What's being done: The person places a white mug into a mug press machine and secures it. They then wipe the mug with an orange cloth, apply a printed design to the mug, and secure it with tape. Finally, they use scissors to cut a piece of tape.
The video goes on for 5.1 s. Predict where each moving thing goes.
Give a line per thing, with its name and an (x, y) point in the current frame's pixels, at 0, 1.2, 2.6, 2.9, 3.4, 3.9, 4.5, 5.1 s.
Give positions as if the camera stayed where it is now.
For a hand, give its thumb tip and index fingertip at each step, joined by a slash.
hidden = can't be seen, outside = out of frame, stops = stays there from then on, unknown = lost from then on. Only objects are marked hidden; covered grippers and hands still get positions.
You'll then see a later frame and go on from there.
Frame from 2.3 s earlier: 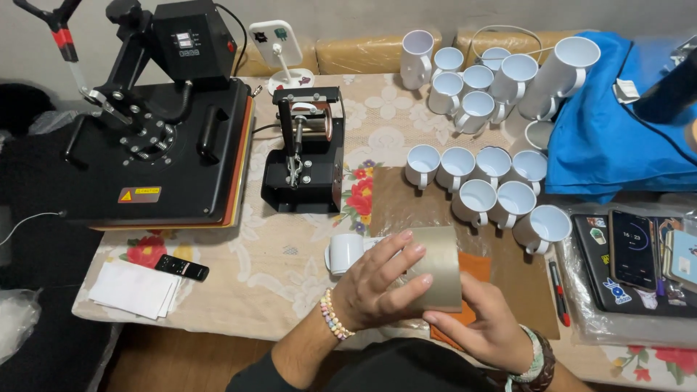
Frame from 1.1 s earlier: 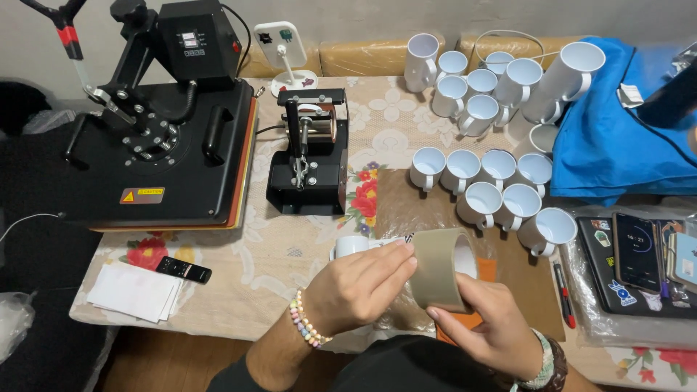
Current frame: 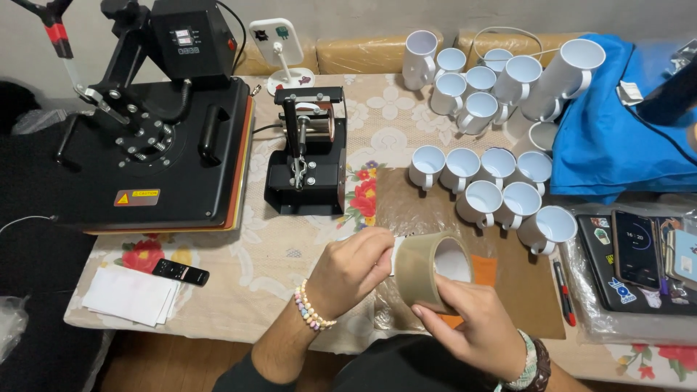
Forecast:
roll of clear packing tape: (432, 271) (433, 274) (439, 295) (442, 310) (447, 320) (452, 303) (530, 285) (551, 279)
left hand: (388, 247)/(392, 244) (386, 261)/(388, 273) (383, 257)/(402, 244) (405, 284)/(437, 294) (423, 289)/(431, 288) (410, 289)/(412, 290) (506, 270)/(514, 268) (531, 279)/(535, 275)
right hand: (417, 308)/(417, 287) (413, 303)/(419, 293) (454, 299)/(433, 285) (465, 298)/(435, 292) (461, 281)/(434, 294) (447, 258)/(471, 296) (525, 265)/(482, 276) outside

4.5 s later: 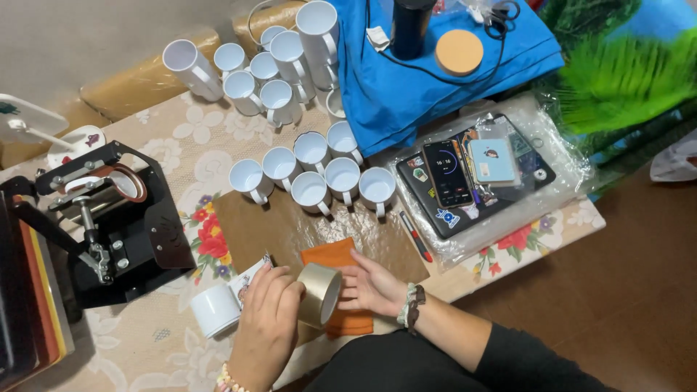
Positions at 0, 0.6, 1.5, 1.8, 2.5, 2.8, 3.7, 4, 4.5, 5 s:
roll of clear packing tape: (319, 295) (357, 257) (325, 265) (326, 273) (326, 280) (323, 280) (319, 279) (317, 273) (306, 276) (315, 273)
black-handled scissors: (492, 16) (489, 13) (426, 182) (399, 254) (355, 275) (351, 273) (352, 268) (354, 265) (350, 266) (357, 263)
left hand: (290, 295)/(299, 287) (326, 284)/(331, 276) (311, 278)/(318, 281) (326, 264)/(327, 264) (340, 246)/(335, 250) (341, 248)/(335, 251) (337, 246)/(330, 248) (327, 248)/(321, 249) (313, 250)/(310, 250) (326, 269)/(319, 231)
right hand: (351, 250)/(327, 273) (498, 26)/(498, 13) unknown

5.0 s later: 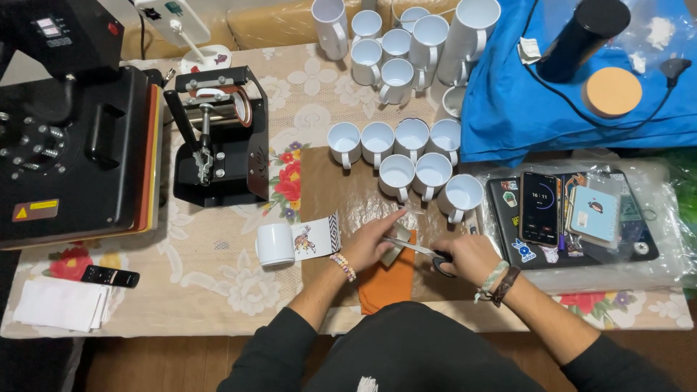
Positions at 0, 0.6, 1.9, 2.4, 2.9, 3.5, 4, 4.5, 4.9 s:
roll of clear packing tape: (393, 245) (390, 241) (392, 243) (388, 249) (609, 106) (627, 67) stops
black-handled scissors: (428, 253) (434, 257) (420, 235) stops
strip of clear tape: (411, 211) (390, 199) (388, 200) hidden hidden hidden (407, 245) (362, 249) (346, 249)
left hand: (393, 247)/(402, 210) (390, 242)/(385, 201) (392, 242)/(383, 201) (396, 244)/(376, 199) (391, 223)/(386, 202) (442, 220)/(440, 216) (403, 258)/(408, 249) (342, 310)/(342, 292) (306, 304)/(304, 289)
right hand: (443, 266)/(436, 250) (441, 279)/(446, 266) (399, 240)/(401, 238) (387, 260)/(387, 257) (601, 133)/(597, 129) (545, 132)/(548, 126) (428, 254)/(422, 243) (367, 251)/(368, 248) (358, 248)/(354, 246)

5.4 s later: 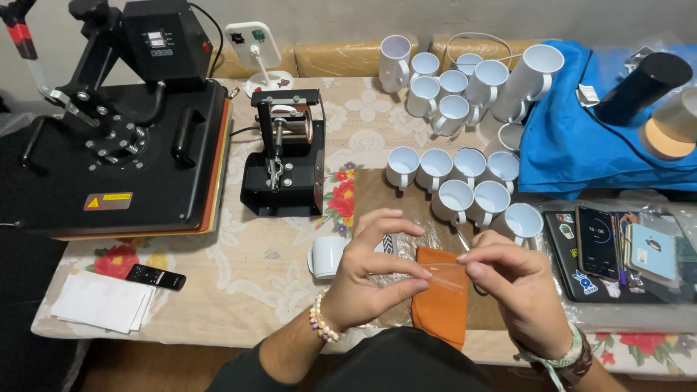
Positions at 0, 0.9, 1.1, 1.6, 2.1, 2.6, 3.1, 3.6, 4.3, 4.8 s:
orange cloth: (440, 296) (440, 296) (440, 296) (440, 296) (440, 296) (440, 296) (440, 296) (437, 291) (483, 274) (496, 284)
strip of clear tape: (444, 277) (429, 291) (431, 295) (431, 288) (441, 272) (485, 281) hidden hidden (445, 239) (467, 237)
left hand: (428, 280)/(428, 274) (419, 282)/(413, 266) (421, 285)/(418, 270) (425, 313)/(432, 253) (428, 273)/(433, 273) (467, 273)/(484, 281) (513, 307)/(477, 251) (438, 320)/(416, 276) (464, 279)/(435, 247) (500, 281)/(464, 242)
right hand: (466, 265)/(457, 263) (441, 307)/(447, 293) (443, 313)/(446, 299) (448, 295)/(454, 288) (456, 302)/(454, 242) (488, 299)/(478, 280) (505, 313)/(493, 298) (443, 292)/(449, 284) (491, 275)/(483, 257) (489, 281)/(465, 266)

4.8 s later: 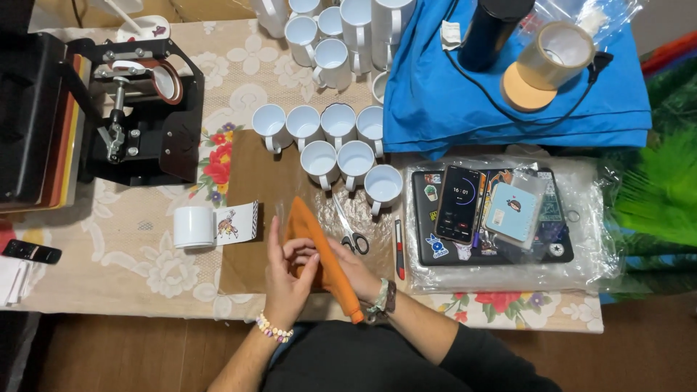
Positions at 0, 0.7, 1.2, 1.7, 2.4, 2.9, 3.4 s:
orange cloth: (321, 256) (320, 236) (224, 175) (134, 151) (221, 192) (221, 199) (233, 232)
strip of clear tape: (279, 211) (171, 143) (92, 93) hidden hidden hidden hidden
left hand: (315, 255)/(273, 216) (134, 164)/(66, 139) (113, 126)/(97, 93) (133, 168)/(113, 136) (150, 181)/(110, 147) (209, 214)/(178, 166) (229, 243)/(211, 191)
right hand: (321, 252)/(308, 236) (319, 204)/(306, 208) (249, 160)/(238, 164) (162, 206)/(174, 163) (290, 170)/(311, 161) (252, 205)/(243, 205) (253, 231)/(245, 215)

